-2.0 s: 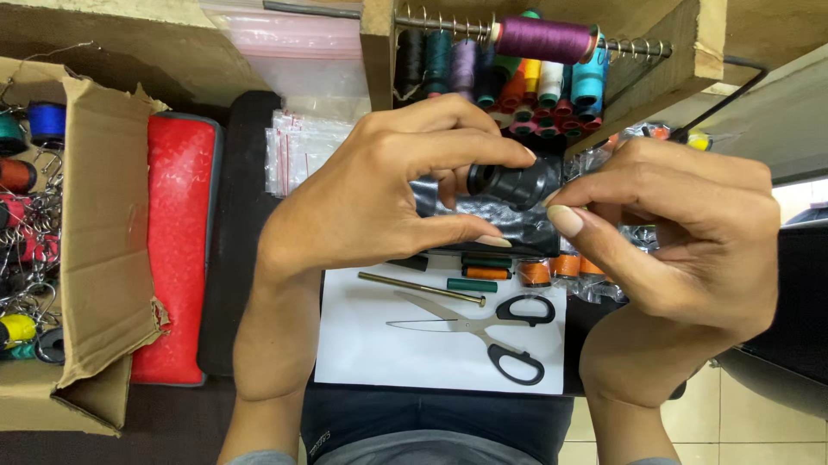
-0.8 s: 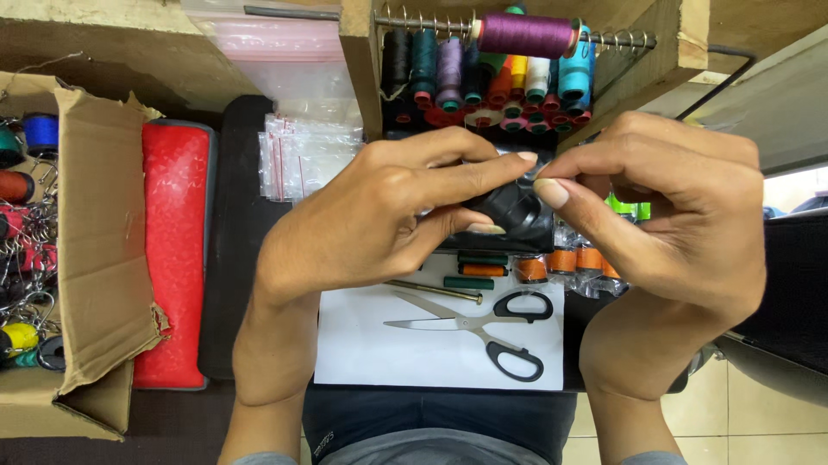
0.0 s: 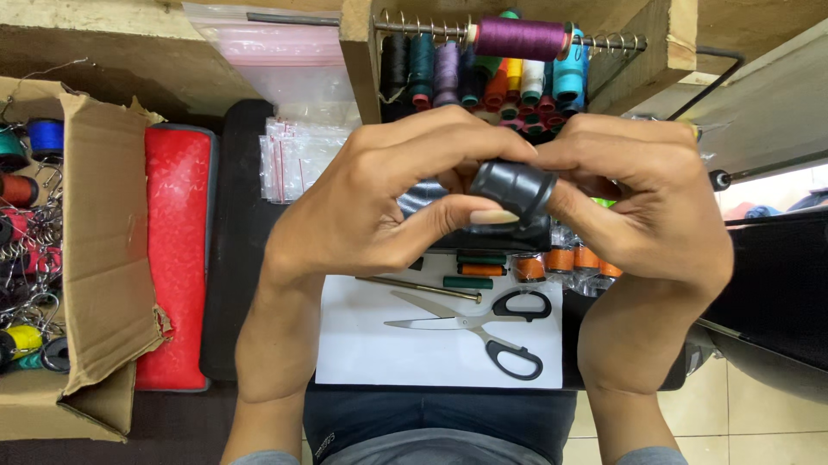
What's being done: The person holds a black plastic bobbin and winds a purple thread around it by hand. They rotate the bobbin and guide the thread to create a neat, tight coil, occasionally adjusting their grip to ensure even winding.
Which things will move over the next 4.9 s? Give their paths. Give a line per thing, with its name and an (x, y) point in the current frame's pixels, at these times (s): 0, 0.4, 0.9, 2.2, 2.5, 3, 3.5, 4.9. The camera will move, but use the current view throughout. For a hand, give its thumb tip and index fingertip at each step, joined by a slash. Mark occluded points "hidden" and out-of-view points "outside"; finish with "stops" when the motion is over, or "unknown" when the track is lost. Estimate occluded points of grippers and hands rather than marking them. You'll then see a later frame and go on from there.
black plastic bobbin: (514, 190) (497, 130) (498, 98) (480, 87) (484, 92) (526, 144) (530, 170) (536, 198)
purple thread strand: hidden hidden hidden (505, 143) (493, 159) (532, 177) (548, 165) (557, 174)
left hand: (492, 210)/(524, 150) (494, 154)/(503, 97) (494, 134)/(497, 72) (474, 122)/(478, 71) (493, 127)/(483, 76) (524, 173)/(516, 114) (522, 205)/(533, 135) (524, 215)/(549, 162)
right hand: (532, 170)/(520, 163) (513, 186)/(503, 153) (512, 145)/(522, 134) (498, 177)/(485, 164) (503, 191)/(489, 177) (565, 198)/(552, 175) (584, 165)/(572, 166) (583, 145)/(571, 137)

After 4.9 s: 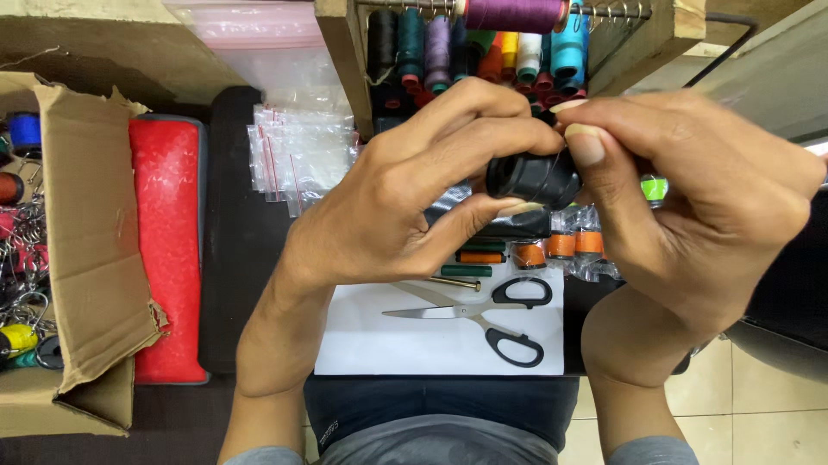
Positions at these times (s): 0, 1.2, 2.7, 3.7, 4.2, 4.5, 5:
black plastic bobbin: (533, 178) (536, 200) (481, 247) (445, 304) (452, 329) stops
purple thread strand: (556, 152) (564, 145) (511, 198) hidden hidden hidden hidden
left hand: (520, 197)/(547, 139) (522, 220)/(564, 160) (476, 265)/(501, 213) (443, 317)/(447, 285) (451, 340)/(454, 314) (454, 339)/(455, 313) (458, 335)/(459, 312)
right hand: (584, 120)/(571, 112) (596, 125)/(588, 136) (523, 181)/(520, 177) (461, 322)/(470, 274) (468, 341)/(470, 308) (466, 340)/(470, 303) (472, 334)/(469, 301)

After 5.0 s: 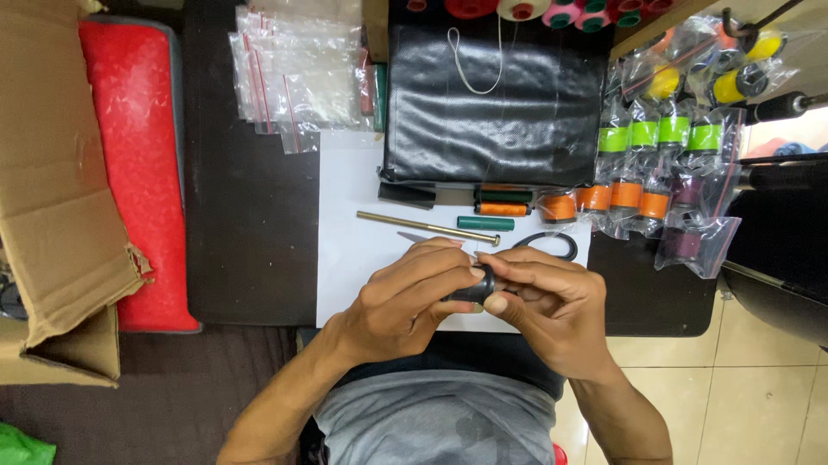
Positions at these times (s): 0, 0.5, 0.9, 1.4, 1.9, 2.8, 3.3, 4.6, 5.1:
black plastic bobbin: (471, 285) (464, 297) (463, 299) (455, 303) (455, 326) (425, 348) (400, 269) (364, 214) (424, 251)
purple thread strand: hidden hidden hidden hidden hidden (441, 268) (440, 287) (449, 265) (489, 335)
left hand: (475, 298)/(478, 274) (463, 323)/(453, 274) (461, 314)/(442, 275) (452, 324)/(447, 275) (441, 348)/(441, 290) (400, 370)/(409, 317) (376, 286)/(384, 250) (358, 235)/(336, 195) (418, 270)/(414, 227)
right hand: (486, 296)/(485, 260) (488, 312)/(483, 268) (470, 312)/(474, 261) (468, 316)/(475, 260) (478, 242)/(461, 234) (460, 269)/(448, 256) (460, 305)/(451, 298) (500, 311)/(494, 294) (544, 403)/(530, 376)

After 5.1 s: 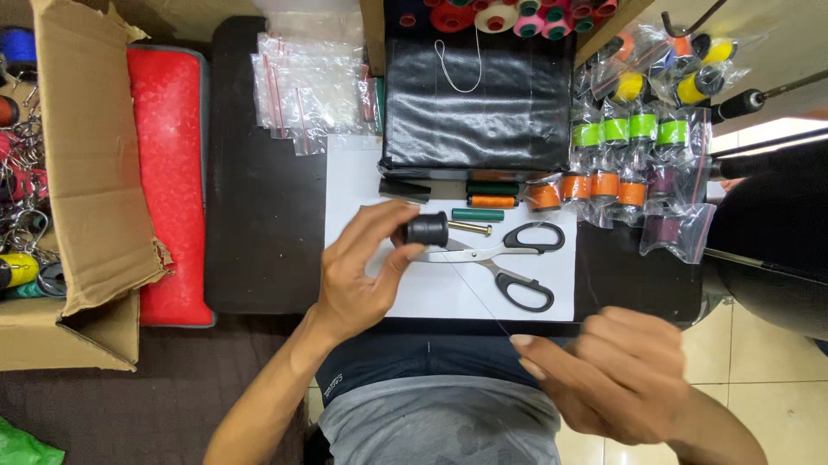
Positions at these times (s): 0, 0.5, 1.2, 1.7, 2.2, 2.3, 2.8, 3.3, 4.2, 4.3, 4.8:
black plastic bobbin: (422, 231) (454, 294) (434, 293) (425, 264) (458, 337) (456, 345) (431, 287) (440, 296) (443, 327) (442, 313) (438, 288)
purple thread strand: (481, 301) (509, 242) (460, 269) (462, 325) (482, 293) (478, 281) (447, 307) (464, 329) (444, 293) (465, 294) (457, 310)
left hand: (417, 248)/(413, 211) (439, 309)/(444, 271) (426, 327)/(412, 280) (419, 287)/(408, 251) (435, 350)/(444, 317) (434, 355)/(441, 325) (417, 319)/(410, 273) (429, 317)/(425, 281) (429, 353)/(424, 303) (428, 341)/(423, 291) (427, 313)/(420, 270)
right hand: (534, 359)/(520, 336) (562, 214)/(560, 209) (470, 282)/(465, 276) (490, 381)/(488, 366) (508, 269)/(502, 267) (497, 260)/(493, 256) (454, 329)/(447, 313) (493, 373)/(482, 347) (467, 305)/(445, 296) (460, 311)/(466, 310) (453, 346)/(456, 320)

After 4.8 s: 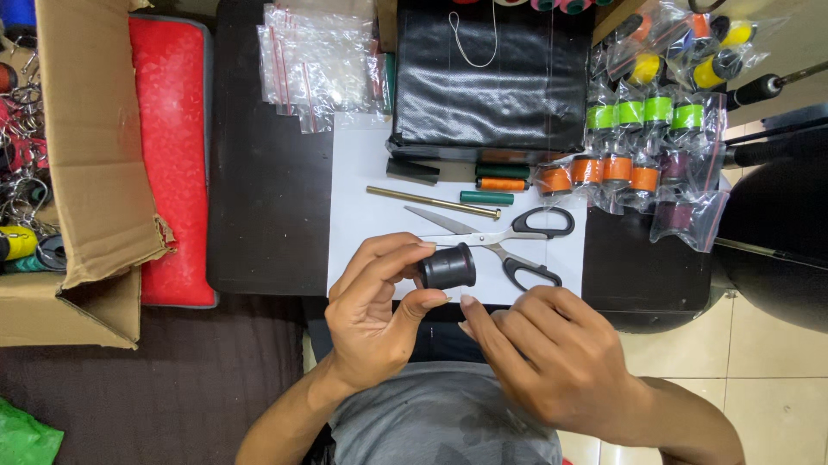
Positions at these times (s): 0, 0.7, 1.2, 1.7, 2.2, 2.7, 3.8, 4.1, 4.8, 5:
black plastic bobbin: (448, 267) (453, 282) (466, 309) (463, 314) (440, 307) (454, 308) (387, 229) (439, 212) (471, 277) (480, 303)
purple thread strand: (466, 291) (482, 297) (494, 274) (481, 277) (452, 281) (462, 272) (433, 266) (460, 265) (514, 324) (528, 282)
left hand: (436, 293)/(429, 250) (441, 299)/(439, 257) (452, 329)/(455, 282) (447, 336)/(448, 291) (416, 318)/(421, 287) (429, 313)/(432, 284) (355, 227)/(369, 218) (432, 226)/(423, 196) (453, 296)/(460, 253) (459, 318)/(467, 282)
right hand: (462, 327)/(465, 301) (502, 308)/(501, 305) (515, 274)/(506, 265) (490, 266)/(488, 265) (471, 280)/(454, 278) (488, 278)/(468, 272) (469, 290)/(455, 276) (473, 314)/(469, 301) (544, 347)/(547, 333) (564, 278)/(555, 275)

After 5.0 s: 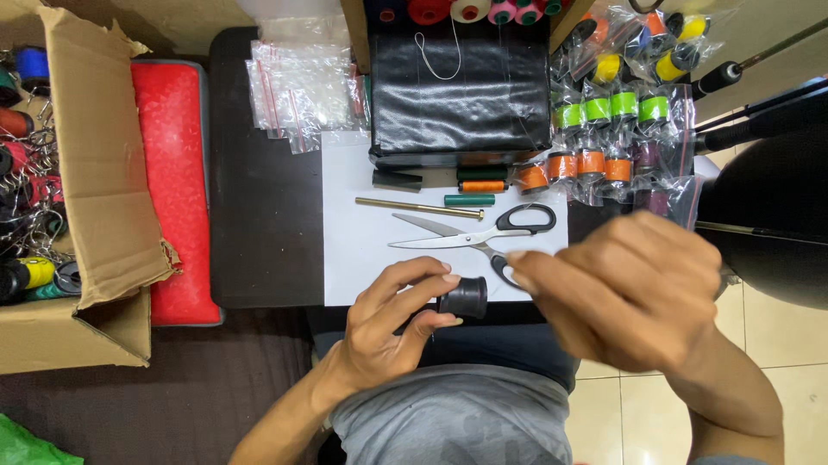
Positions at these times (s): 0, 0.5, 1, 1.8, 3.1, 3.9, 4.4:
black plastic bobbin: (463, 297) (466, 314) (448, 301) (453, 306) (427, 269) (451, 311) (453, 310)
purple thread strand: (497, 269) (486, 249) (460, 277) (471, 289) (445, 294) (467, 285) (468, 286)
left hand: (444, 313)/(449, 278) (446, 331)/(450, 300) (427, 325)/(425, 289) (436, 320)/(434, 296) (414, 293)/(407, 262) (436, 322)/(433, 307) (439, 319)/(436, 302)
right hand: (528, 262)/(521, 261) (503, 220)/(498, 215) (464, 282)/(443, 273) (483, 294)/(487, 286) (454, 330)/(450, 310) (473, 283)/(480, 275) (479, 284)/(482, 276)

